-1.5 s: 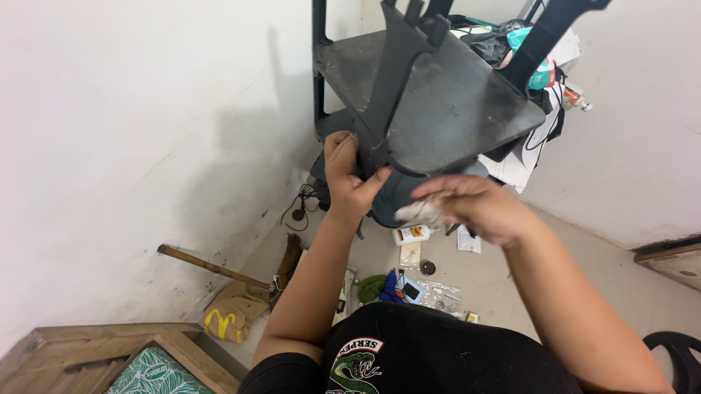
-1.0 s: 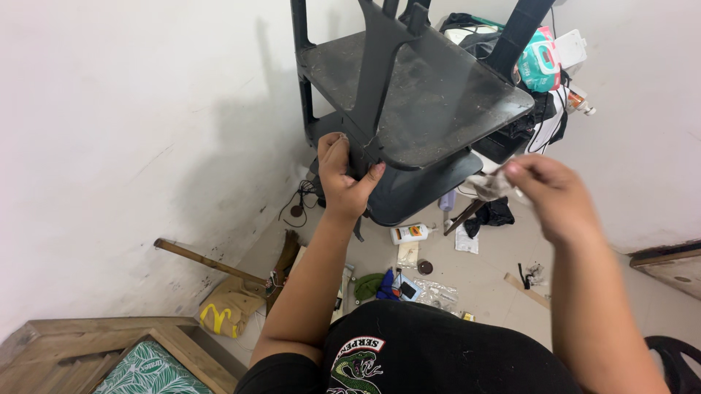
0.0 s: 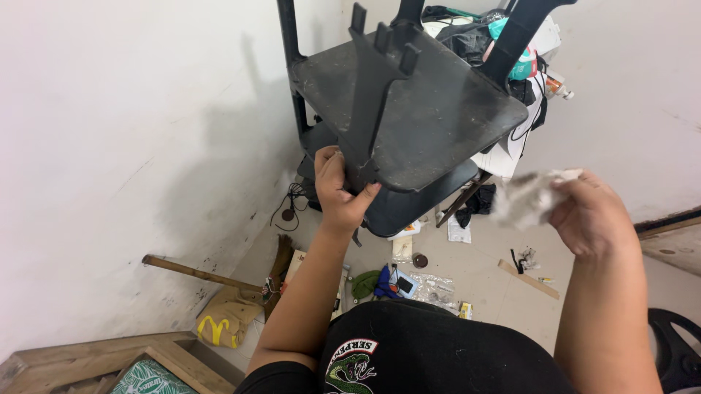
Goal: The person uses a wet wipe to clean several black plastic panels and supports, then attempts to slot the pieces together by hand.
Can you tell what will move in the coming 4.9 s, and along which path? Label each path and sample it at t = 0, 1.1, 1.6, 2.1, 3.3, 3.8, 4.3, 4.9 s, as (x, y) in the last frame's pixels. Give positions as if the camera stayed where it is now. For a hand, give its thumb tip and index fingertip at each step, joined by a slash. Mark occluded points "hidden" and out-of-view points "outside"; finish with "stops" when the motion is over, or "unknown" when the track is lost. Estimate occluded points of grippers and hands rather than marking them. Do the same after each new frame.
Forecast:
black plastic shelf rack: (403, 118) (433, 124) (429, 122) (442, 127) (543, 182) (596, 186) (552, 177) (474, 157)
crumpled white wet wipe: (529, 197) (406, 245) (447, 213) (487, 179) hidden (487, 149) (452, 138) (421, 182)
left hand: (383, 182)/(366, 161) (404, 192)/(385, 167) (402, 190)/(389, 163) (408, 177)/(399, 164) (513, 261)/(501, 225) (550, 250)/(521, 221) (501, 247)/(495, 209) (419, 207)/(414, 176)
right hand: (562, 177)/(557, 174) (391, 279)/(389, 220) (462, 231)/(448, 212) (479, 205)/(474, 183) (461, 166)/(459, 145) (476, 160)/(471, 133) (456, 151)/(453, 127) (414, 197)/(402, 178)

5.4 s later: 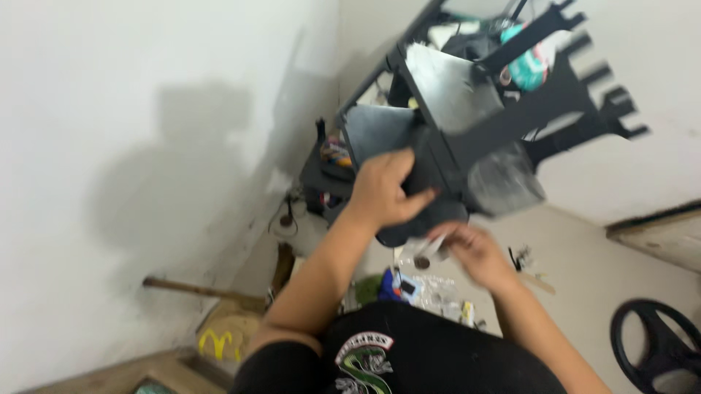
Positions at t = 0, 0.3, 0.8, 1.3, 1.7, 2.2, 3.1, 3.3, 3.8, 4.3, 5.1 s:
black plastic shelf rack: (455, 142) (438, 146) (441, 167) (458, 168) (468, 156) (475, 161) (493, 170) (493, 172) (480, 172) (441, 169) (444, 161)
crumpled white wet wipe: (430, 247) (467, 228) (500, 228) (519, 212) (536, 220) (485, 229) (491, 237) (506, 233) (547, 220) (594, 206) (569, 169)
left hand: (434, 192)/(413, 166) (421, 181)/(389, 177) (416, 213)/(403, 188) (353, 194)/(362, 194) (386, 197)/(394, 212) (416, 213)/(403, 238) (426, 216)/(417, 245) (426, 214)/(416, 245) (424, 226)/(435, 224) (426, 232)/(433, 231) (442, 230)/(440, 239)
right hand: (446, 252)/(431, 239) (490, 224)/(477, 212) (525, 198)/(509, 190) (535, 191)/(527, 186) (559, 200)/(539, 192) (469, 208)/(471, 191) (463, 223)/(474, 208) (463, 227)/(469, 215) (459, 241)/(458, 229) (585, 206)/(604, 216) (578, 192)/(575, 177)

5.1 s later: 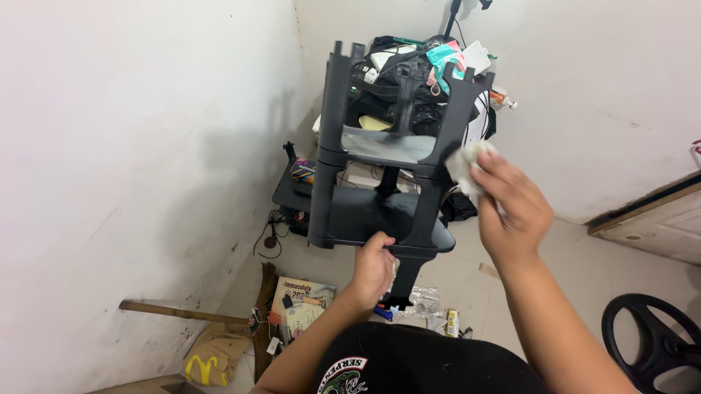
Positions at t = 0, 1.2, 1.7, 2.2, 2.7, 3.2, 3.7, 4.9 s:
black plastic shelf rack: (386, 170) (387, 161) (407, 170) (438, 188) (449, 182) (489, 194) (497, 199) (403, 158)
crumpled white wet wipe: (469, 166) (411, 273) (451, 207) hidden hidden hidden (406, 179) (497, 182)
left hand: (389, 234)/(388, 243) (357, 239)/(359, 235) (344, 236)/(367, 220) (362, 240)/(383, 235) (367, 241)/(382, 236) (404, 243)/(398, 246) (419, 240)/(414, 243) (383, 214)/(385, 206)
right hand: (481, 187)/(472, 173) (431, 293)/(407, 273) (450, 234)/(449, 200) (408, 188)/(406, 160) (443, 152)/(444, 138) (433, 147)/(430, 141) (411, 184)/(402, 177) (508, 184)/(512, 176)

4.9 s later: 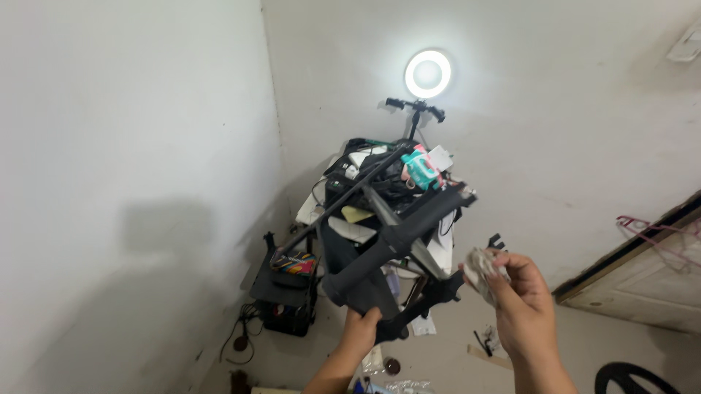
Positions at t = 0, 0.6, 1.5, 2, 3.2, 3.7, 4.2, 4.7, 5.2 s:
black plastic shelf rack: (389, 252) (388, 248) (429, 281) (568, 374) (503, 349) (502, 340) (501, 329) (501, 316) (472, 349)
black plastic support leg: hidden hidden hidden hidden hidden hidden hidden (423, 334) (399, 285)
black plastic support leg: hidden hidden hidden hidden hidden hidden hidden (548, 243) (484, 265)
left hand: (378, 310)/(378, 301) (382, 300)/(376, 287) (365, 294)/(359, 258) (338, 330)/(330, 298) outside outside outside (424, 374)/(407, 327) (408, 296)/(410, 293)
right hand: (494, 271)/(495, 264) (345, 296)/(329, 286) (449, 244)/(461, 256) outside (548, 373)/(551, 387) unknown

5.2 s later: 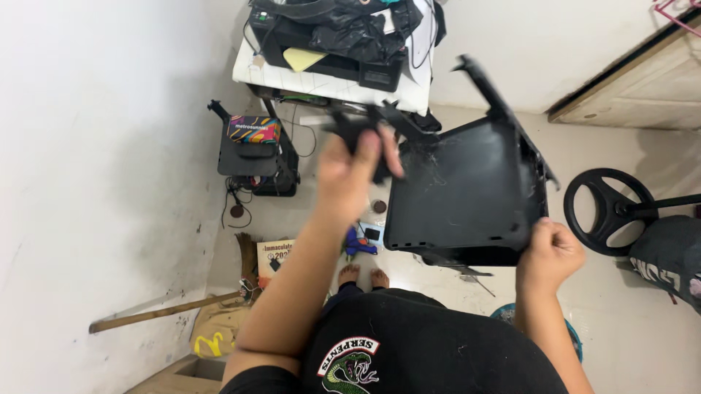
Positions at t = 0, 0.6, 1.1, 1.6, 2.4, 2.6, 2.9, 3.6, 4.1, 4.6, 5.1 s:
black plastic shelf rack: (460, 192) (442, 195) (449, 206) (419, 216) (414, 213) (429, 219) (495, 220) (519, 209) (518, 200) (507, 226) (498, 176)
black plastic support leg: (367, 134) (351, 110) (272, 64) (355, 98) (312, 118) (256, 103) (274, 119) (315, 28) outside outside outside
black plastic support leg: (484, 88) (512, 62) (495, 89) (414, 84) (320, 115) (275, 89) (279, 117) (322, 32) outside outside outside
left hand: (379, 146)/(384, 141) (363, 99)/(351, 104) (255, 52)/(267, 30) (370, 91)/(360, 62) (346, 102)/(280, 60) (269, 73)/(206, 37) (267, 86)/(271, 87) (314, 2)/(322, 6) outside outside (386, 71)/(391, 79)
right hand: (548, 222)/(536, 237) (553, 224)/(543, 235) (551, 242)/(536, 250) (525, 238)/(513, 248) (477, 250)/(469, 265) (512, 254)/(499, 265) (582, 281)/(566, 296) (596, 267)/(580, 264) (595, 250)/(579, 249) (584, 279)/(574, 281) (566, 235)/(562, 229)

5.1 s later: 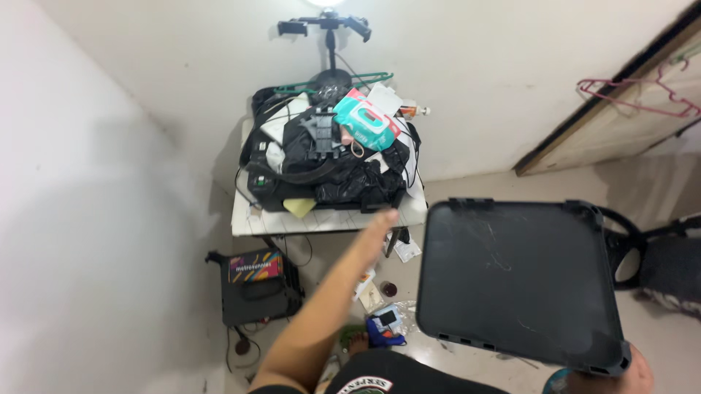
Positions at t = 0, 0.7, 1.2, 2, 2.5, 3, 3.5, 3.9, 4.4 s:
black plastic shelf rack: (517, 282) (482, 303) (508, 361) (491, 351) (491, 332) (465, 314) (448, 328) (446, 343) (469, 368)
crumpled white wet wipe: hidden (629, 285) (521, 303) (559, 318) (477, 363) outside (534, 347) (519, 317) (517, 281)
left hand: (394, 212)/(395, 207) (434, 324)/(438, 265) (477, 371)/(487, 313) (455, 363)/(460, 310) (452, 357)/(456, 304) (416, 359)/(415, 311) (393, 375)/(392, 327) (392, 392)/(391, 341) outside/(422, 349)
right hand: (607, 347)/(599, 338) (618, 294)/(654, 290) (518, 323)/(544, 289) (583, 319)/(560, 300) (505, 381)/(480, 362) outside (553, 352)/(536, 344) (540, 326)/(526, 306) (523, 297)/(527, 273)

